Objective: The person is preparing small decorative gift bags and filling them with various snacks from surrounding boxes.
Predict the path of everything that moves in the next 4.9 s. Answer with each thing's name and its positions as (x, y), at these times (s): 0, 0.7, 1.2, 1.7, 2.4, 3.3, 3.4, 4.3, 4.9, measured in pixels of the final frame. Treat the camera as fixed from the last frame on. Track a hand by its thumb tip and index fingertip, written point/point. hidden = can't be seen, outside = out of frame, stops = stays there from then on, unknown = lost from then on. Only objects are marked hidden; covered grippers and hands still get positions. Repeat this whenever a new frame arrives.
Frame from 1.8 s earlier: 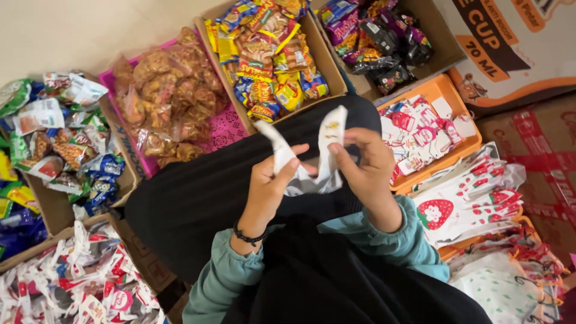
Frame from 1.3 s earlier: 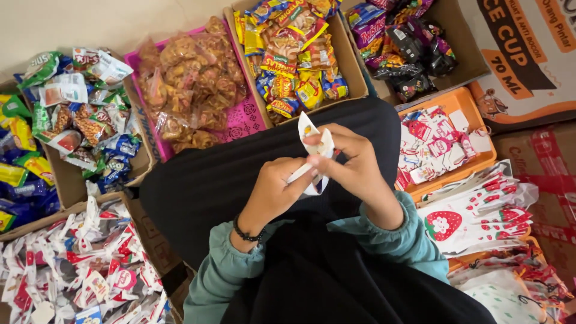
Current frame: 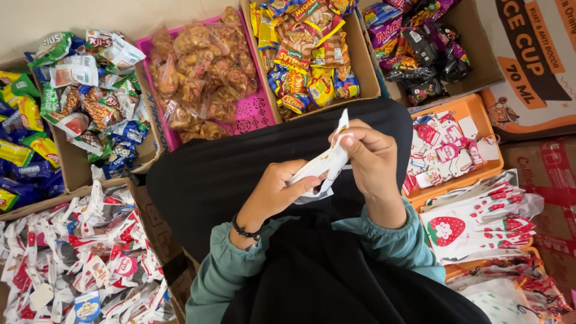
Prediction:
white gift bag with gold print: (317, 180) (317, 172) (305, 154) (301, 153) (305, 141) (261, 146) (222, 164) outside outside
left hand: (318, 181)/(318, 182) (319, 181)/(316, 179) (303, 149)/(309, 140) (286, 132)/(293, 137) (252, 133)/(262, 146) (278, 165)/(238, 133) (240, 175)/(205, 152) outside outside
right hand: (342, 136)/(336, 142) (321, 147)/(316, 138) (311, 152)/(310, 152) (322, 144)/(312, 140) (409, 115)/(397, 117) (276, 154)/(278, 122) (288, 142)/(294, 121) (307, 116)/(315, 103) (300, 118)/(310, 105)

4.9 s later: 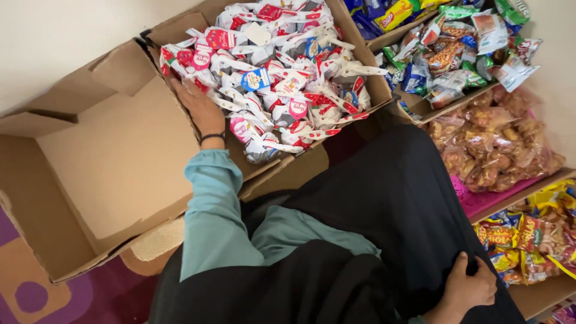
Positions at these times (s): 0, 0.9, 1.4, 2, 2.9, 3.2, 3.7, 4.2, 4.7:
strawberry-print gift bag: outside outside outside outside outside outside outside (552, 285) (556, 257)
left hand: (202, 95)/(187, 78) (509, 155)/(540, 136) (425, 161)/(426, 154) (427, 156)/(423, 145) (424, 155)/(419, 142) (426, 155)/(420, 144) (442, 156)/(440, 146) (510, 251)/(524, 252) (525, 252)/(529, 253)
right hand: (463, 253)/(478, 260) (499, 320)/outside outside outside outside outside outside (503, 265)/(514, 257) (505, 258)/(505, 252)

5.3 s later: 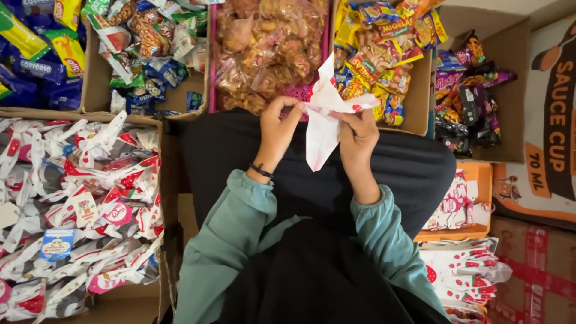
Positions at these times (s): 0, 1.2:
strawberry-print gift bag: (324, 112) (209, 52)
left hand: (303, 106)/(301, 105) (207, 68)/(186, 39)
right hand: (345, 120)/(335, 117) (240, 110)/(253, 101)

